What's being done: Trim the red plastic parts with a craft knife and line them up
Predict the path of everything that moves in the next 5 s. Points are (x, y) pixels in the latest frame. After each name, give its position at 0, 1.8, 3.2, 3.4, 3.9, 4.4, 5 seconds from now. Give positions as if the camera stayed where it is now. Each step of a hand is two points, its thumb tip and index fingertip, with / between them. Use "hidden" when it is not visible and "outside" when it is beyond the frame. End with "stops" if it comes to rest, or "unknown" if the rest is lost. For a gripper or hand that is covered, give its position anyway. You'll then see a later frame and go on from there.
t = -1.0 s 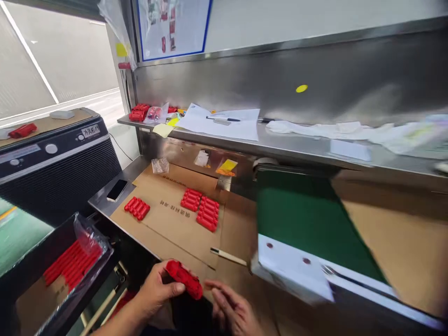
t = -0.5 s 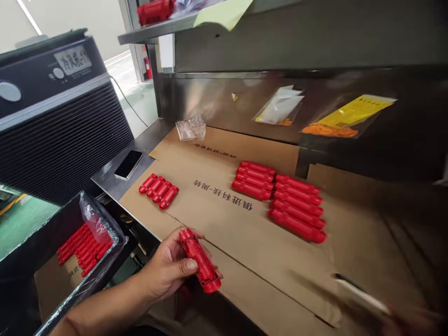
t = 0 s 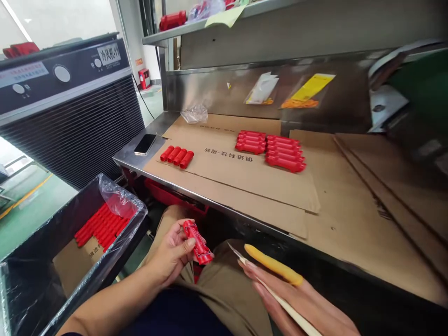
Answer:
craft knife with cream handle: (283, 303) hidden (242, 266) (244, 265) (275, 243) (255, 264) (253, 266)
red plastic tube part: (197, 243) (203, 230) (209, 233) (210, 234) (211, 239) (204, 230) (203, 230)
left hand: (196, 239)/(192, 224) (200, 219)/(198, 218) (215, 237)/(202, 230) (214, 238)/(203, 230) (202, 227)/(219, 227) (207, 228)/(199, 226) (207, 229)/(198, 225)

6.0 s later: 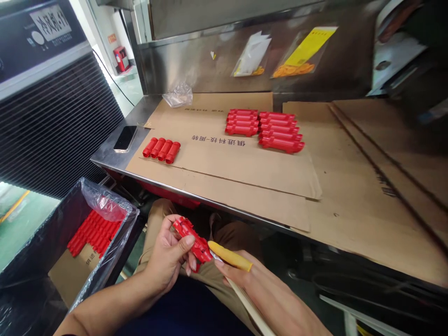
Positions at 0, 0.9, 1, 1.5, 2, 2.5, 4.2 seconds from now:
craft knife with cream handle: (249, 305) (330, 288) (295, 288) (253, 293) (253, 294) (265, 300) (299, 294)
red plastic tube part: (193, 240) (199, 245) (201, 246) (205, 253) (206, 256) (203, 252) (204, 257)
left hand: (194, 236)/(184, 225) (192, 240)/(188, 223) (192, 240)/(189, 224) (202, 254)/(196, 232) (206, 259)/(197, 236) (208, 255)/(194, 237) (193, 248)/(192, 236)
right hand: (230, 272)/(215, 267) (259, 285)/(247, 282) (248, 261)/(236, 250) (228, 267)/(214, 254) (225, 266)/(212, 253) (230, 267)/(217, 258) (256, 272)/(244, 262)

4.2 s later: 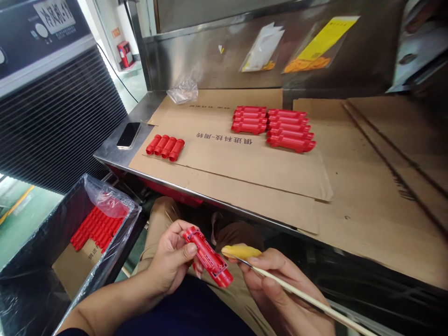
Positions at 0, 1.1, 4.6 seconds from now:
craft knife with cream handle: (308, 299) (313, 264) (286, 251)
red plastic tube part: (208, 257) (200, 253) (185, 150)
red plastic tube part: (249, 128) (249, 128) (203, 228)
left hand: (197, 247)/(195, 234) (193, 225)/(203, 217) (202, 235)/(191, 231)
right hand: (262, 274)/(250, 263) (256, 260)/(250, 262) (226, 231)/(226, 239)

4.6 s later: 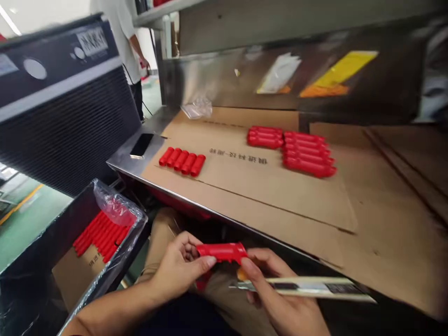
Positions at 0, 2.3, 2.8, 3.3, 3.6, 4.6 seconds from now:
craft knife with cream handle: (311, 288) hidden hidden outside (291, 330) outside
red plastic tube part: (221, 252) (222, 260) (221, 261) (223, 263) (232, 268) (235, 273)
left hand: (218, 259)/(203, 252) (212, 245)/(207, 238) (213, 246)/(208, 238) (213, 242)/(209, 241) (225, 266)/(210, 252) (235, 283)/(218, 266)

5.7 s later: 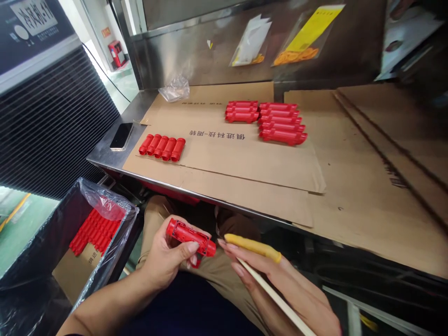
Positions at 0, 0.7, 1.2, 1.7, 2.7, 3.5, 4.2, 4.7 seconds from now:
craft knife with cream handle: (277, 298) (268, 306) (270, 305) (257, 313) (285, 310) (266, 295) (261, 295) (267, 299)
red plastic tube part: (191, 238) (197, 245) (195, 245) (195, 240) (194, 237) (208, 255) (210, 258) (210, 259)
left hand: (199, 245)/(189, 231) (206, 253)/(195, 237) (199, 251)/(192, 236) (200, 242)/(184, 217) (191, 233)/(187, 209) (204, 250)/(199, 227) (210, 258)/(201, 233) (210, 259)/(202, 233)
right hand: (237, 265)/(226, 250) (233, 277)/(221, 263) (236, 278)/(224, 265) (236, 279)/(220, 262) (247, 276)/(235, 266) (231, 260)/(221, 252) stops

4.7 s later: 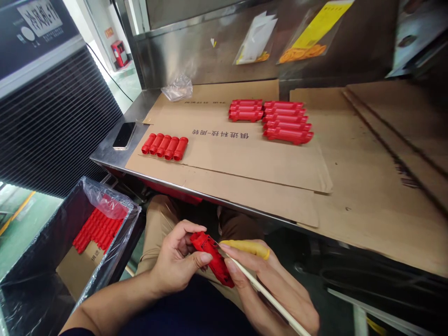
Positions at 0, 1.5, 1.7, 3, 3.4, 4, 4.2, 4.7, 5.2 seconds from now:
craft knife with cream handle: (272, 299) (243, 298) (256, 294) hidden hidden (442, 289) (326, 265) (318, 287) (328, 300)
red plastic tube part: (213, 259) (204, 247) (210, 254) (210, 153) (201, 151) (190, 148) stops
red plastic tube part: (245, 116) (245, 116) (245, 116) (245, 116) (245, 116) (244, 211) (224, 238) (219, 245) (219, 238)
left hand: (213, 258)/(205, 233) (214, 258)/(200, 231) (214, 258)/(198, 232) (215, 164)/(205, 153) (224, 127)/(217, 123) (255, 216)/(240, 202) (230, 246)/(209, 232) (202, 224)/(190, 236) (203, 238)/(203, 238)
right hand: (232, 260)/(221, 250) (223, 258)/(209, 248) (229, 261)/(216, 251) unknown

